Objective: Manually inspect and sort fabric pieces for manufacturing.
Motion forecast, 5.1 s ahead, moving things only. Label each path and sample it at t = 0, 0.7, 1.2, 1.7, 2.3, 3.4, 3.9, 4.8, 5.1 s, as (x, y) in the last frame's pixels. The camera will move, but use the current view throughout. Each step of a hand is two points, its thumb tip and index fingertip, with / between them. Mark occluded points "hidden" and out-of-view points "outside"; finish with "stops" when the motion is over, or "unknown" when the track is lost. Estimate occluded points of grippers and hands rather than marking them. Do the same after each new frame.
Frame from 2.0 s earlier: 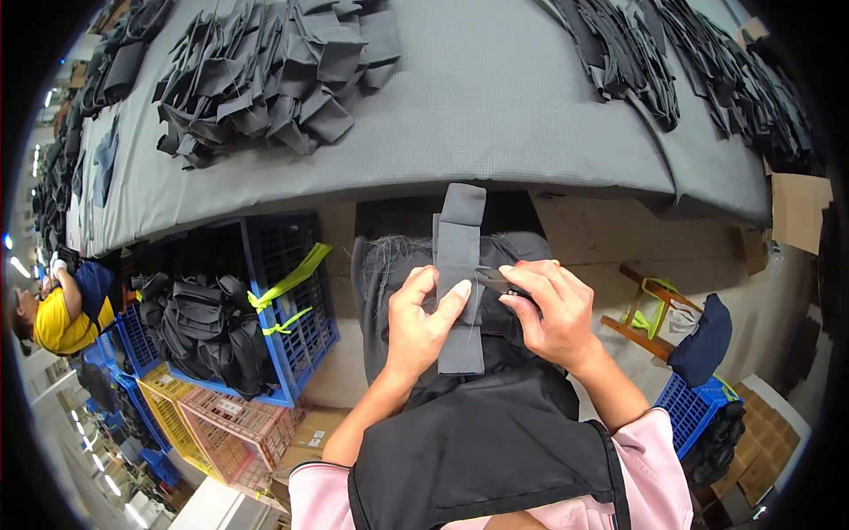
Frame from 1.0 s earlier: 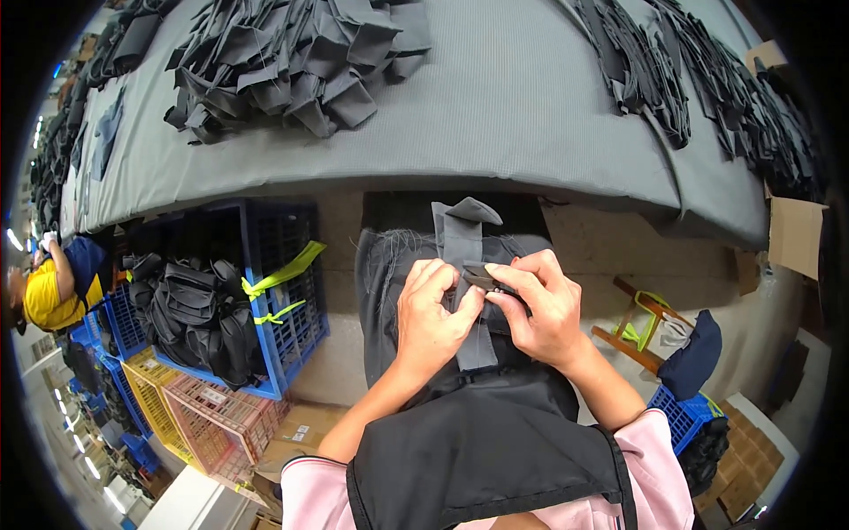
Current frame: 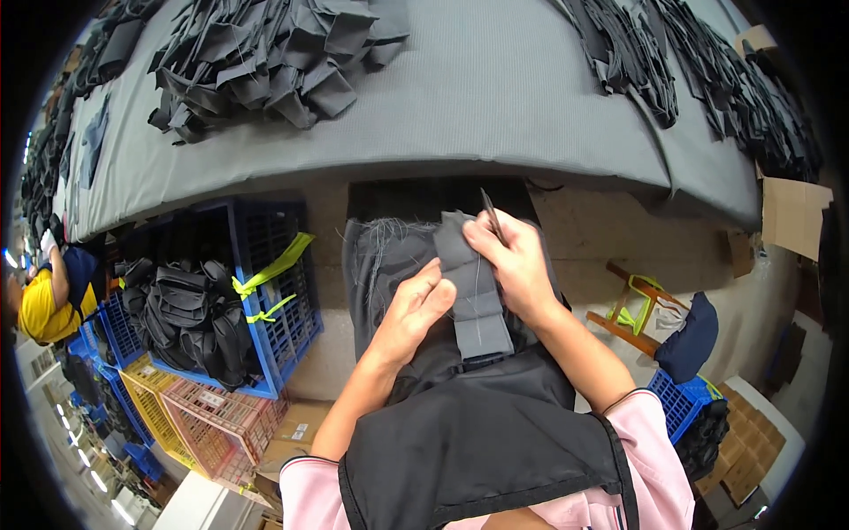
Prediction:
black thread snips with orange cord: (495, 220) (503, 279) (494, 282) (493, 286) (511, 287) (478, 295) (492, 305) (476, 313) (478, 318)
gray fabric strap with loops: (472, 285) (447, 287) (447, 287) (446, 286) (442, 281) (450, 287) (450, 288) (458, 298) (461, 302)
left hand: (448, 270)/(460, 289) (436, 254)/(419, 283) (438, 256)/(419, 284) (435, 253)/(419, 280) (430, 247)/(423, 270) (437, 254)/(428, 279) (445, 259)/(433, 280) (454, 267)/(428, 294) (459, 270)/(433, 298)
right hand: (463, 236)/(472, 245) (494, 287)/(503, 260) (495, 293)/(499, 265) (496, 298)/(500, 270) (497, 306)/(506, 280) (489, 309)/(487, 287) (493, 320)/(491, 296) (492, 331)/(485, 309) (494, 332)/(483, 312)

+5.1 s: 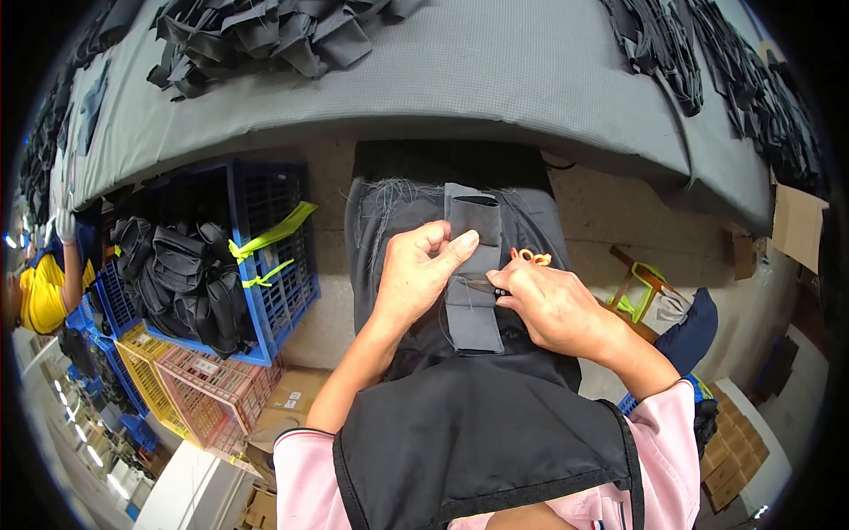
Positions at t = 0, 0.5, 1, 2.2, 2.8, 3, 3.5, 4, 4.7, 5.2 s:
black thread snips with orange cord: (491, 288) (498, 287) (549, 232) (656, 69) (645, 38) (655, 21) (610, 65) (598, 107) (561, 145) (569, 195)
gray fabric strap with loops: (472, 269) (473, 266) (480, 237) hidden hidden hidden hidden hidden hidden hidden
gray looped strap with black backing: hidden hidden hidden outside (514, 29) (518, 19) (521, 72) (556, 86) (507, 150) (488, 188)
gray fabric strap with loops: hidden hidden hidden (618, 45) (570, 82) (583, 53) (606, 65) stops
left hand: (473, 235)/(442, 264) (471, 230)/(447, 260) (474, 202)/(489, 197) (548, 74)/(518, 41) (514, 42)/(529, 33) (530, 43)/(538, 30) (533, 99)/(504, 56) (564, 137)/(529, 68) (487, 135)/(495, 158) (467, 148)/(482, 173)
right hand: (506, 304)/(496, 281) (508, 297)/(512, 278) (545, 250)/(551, 223) (630, 74)/(635, 60) (623, 26)/(607, 29) (634, 5)/(622, 1) (600, 61)/(602, 54) (575, 113)/(581, 75) (543, 174)/(531, 153) (553, 204)/(571, 156)

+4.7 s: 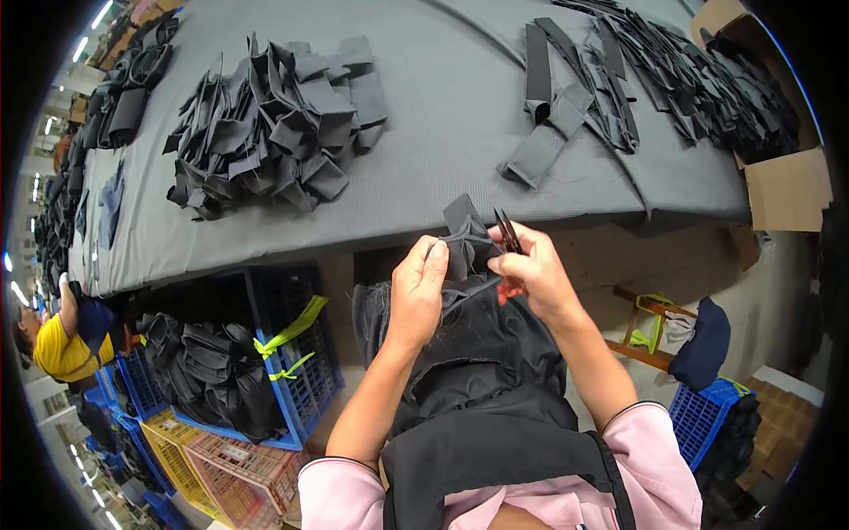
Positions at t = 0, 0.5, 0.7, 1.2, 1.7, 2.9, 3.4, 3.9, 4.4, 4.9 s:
black thread snips with orange cord: (508, 235) (512, 281) (485, 293) (488, 290) (487, 300) (502, 297) (510, 322) (500, 316) (485, 313) (493, 303)
gray looped strap with black backing: (464, 252) (453, 286) (453, 287) (460, 294) (456, 318) (458, 315) (462, 279) (446, 264) stops
left hand: (444, 245)/(456, 260) (431, 258)/(447, 275) (439, 264)/(455, 280) (441, 270)/(457, 286) (443, 282)/(465, 295) (445, 289)/(457, 301) (453, 308)/(439, 259) (459, 312)/(427, 269) stops
right hand: (496, 264)/(486, 247) (503, 290)/(506, 251) (494, 305)/(487, 272) (498, 307)/(497, 279) (507, 305)/(494, 290) (509, 314)/(497, 286) (503, 302)/(500, 298) (507, 325)/(502, 298) (497, 328)/(491, 304) (493, 316)/(497, 299)

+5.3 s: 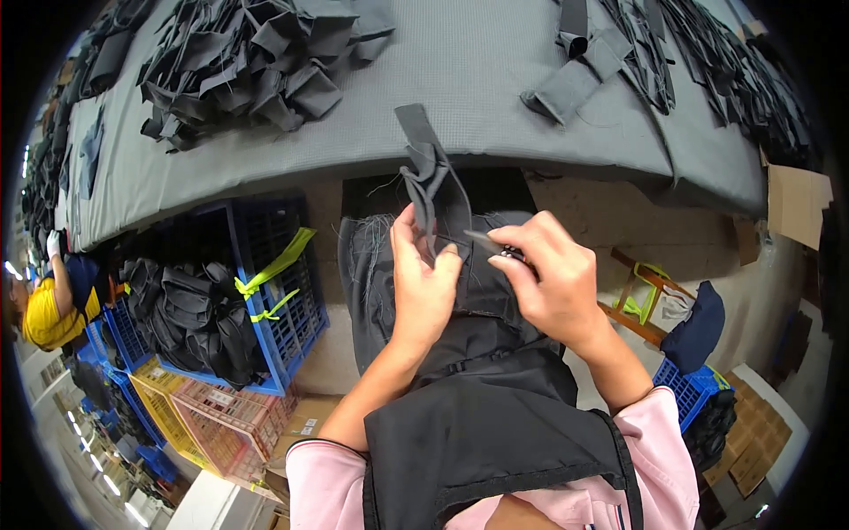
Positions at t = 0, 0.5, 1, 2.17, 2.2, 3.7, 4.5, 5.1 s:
black thread snips with orange cord: (500, 248) (475, 263) (465, 284) (467, 254) (468, 252) (485, 255) (454, 299) (454, 305)
gray looped strap with black backing: (436, 193) (413, 189) (426, 196) (436, 206) (437, 206) (433, 224) (443, 248) (447, 250)
left hand: (451, 243)/(430, 206) (397, 200)/(433, 181) (398, 202)/(437, 180) (414, 225)/(440, 211) (414, 227)/(441, 213) (419, 236)/(441, 232) (443, 247)/(454, 266) (431, 242)/(460, 262)
right hand: (502, 261)/(501, 234) (472, 276)/(478, 251) (474, 296)/(478, 274) (476, 267)/(480, 245) (478, 266)/(482, 245) (478, 264)/(481, 239) (463, 309)/(463, 289) (459, 313)/(456, 290)

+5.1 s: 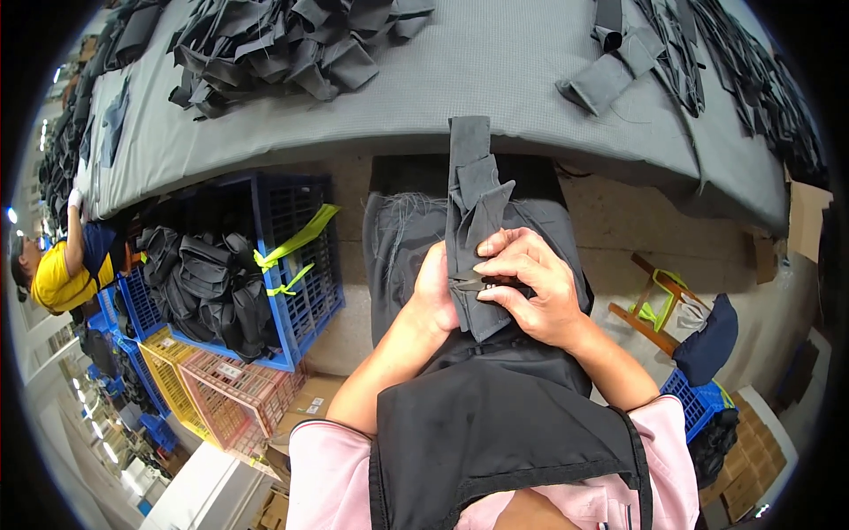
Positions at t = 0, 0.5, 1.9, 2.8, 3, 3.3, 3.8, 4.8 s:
black thread snips with orange cord: (480, 282) (471, 280) (554, 248) (537, 230) (541, 231) (510, 227) (506, 233) (543, 212)
gray looped strap with black backing: (476, 228) (477, 232) (471, 232) (476, 248) (476, 245) (484, 250) (482, 253) (482, 282)
left hand: (461, 220)/(489, 241) (471, 231)/(488, 252) (437, 210)/(478, 205) (440, 220)/(486, 218) (445, 219)/(486, 215) (459, 227)/(496, 222) (462, 234)/(492, 224) (476, 226)/(511, 202)
right hand: (484, 291)/(484, 267) (480, 290)/(481, 271) (532, 258)/(546, 225) (533, 240)/(541, 222) (535, 240)/(543, 219) (517, 242)/(519, 214) (516, 242)/(518, 220) (545, 225)/(547, 201)

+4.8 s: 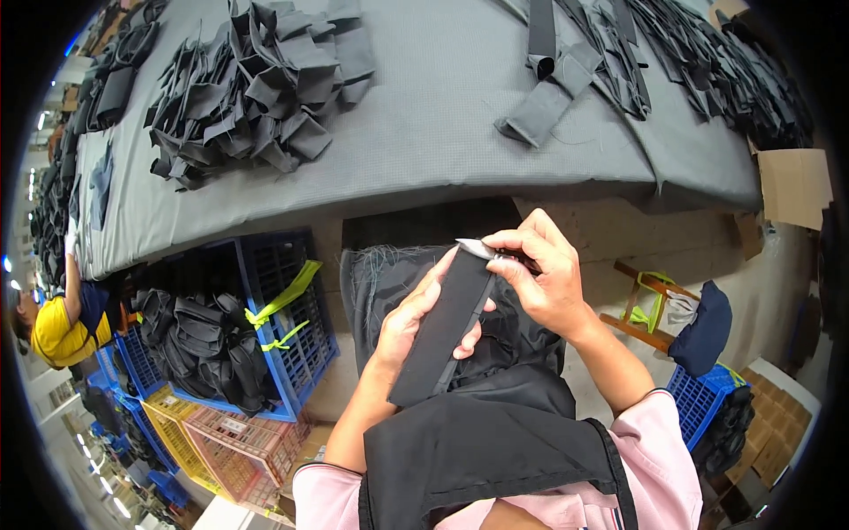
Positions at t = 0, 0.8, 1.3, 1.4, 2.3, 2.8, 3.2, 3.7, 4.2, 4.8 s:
black thread snips with orange cord: (491, 252) (494, 259) (495, 258) (502, 262) (517, 245) (495, 207) (497, 207) (506, 276) (502, 270) (473, 272)
gray looped strap with black backing: (443, 325) (450, 324) (446, 327) (446, 327) (447, 280) (454, 293) (454, 295) (448, 293) (450, 297) (455, 302)
left hand: (428, 276)/(463, 246) (446, 287)/(460, 252) (433, 284)/(467, 256) (433, 285)/(467, 256) (468, 293)/(458, 250) (473, 310)/(457, 246) (450, 283)/(462, 245) (449, 274)/(461, 255) (452, 276)/(467, 260) (460, 283)/(474, 266)
right hand: (494, 263)/(493, 241) (498, 273)/(499, 253) (496, 270)/(498, 257) (498, 272)/(500, 259) (501, 266)/(510, 238) (476, 226)/(487, 232) (476, 219)/(480, 228) (499, 284)/(506, 258) (496, 280)/(501, 254) (485, 284)/(477, 257)

